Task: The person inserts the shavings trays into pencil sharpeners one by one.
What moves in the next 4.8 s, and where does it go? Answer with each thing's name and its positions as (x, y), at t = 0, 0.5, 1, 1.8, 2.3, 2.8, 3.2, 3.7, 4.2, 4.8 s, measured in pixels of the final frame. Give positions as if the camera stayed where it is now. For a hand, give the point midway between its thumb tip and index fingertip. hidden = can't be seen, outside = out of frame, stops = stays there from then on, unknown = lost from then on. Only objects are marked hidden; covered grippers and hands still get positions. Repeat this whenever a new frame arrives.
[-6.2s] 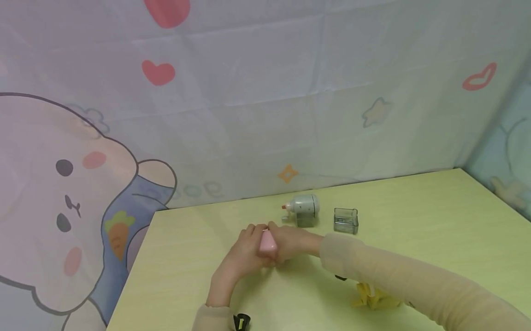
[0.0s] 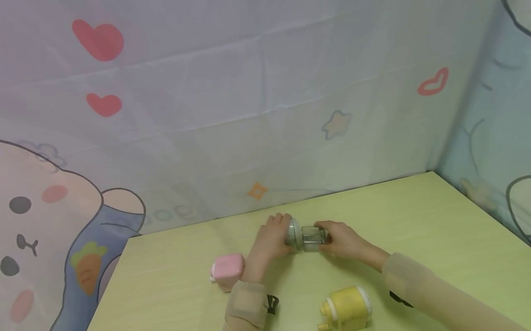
right hand: (320, 231) (319, 232) (319, 232) (318, 232) (315, 233) (314, 233) (313, 233) (312, 231) (304, 233) (302, 233)

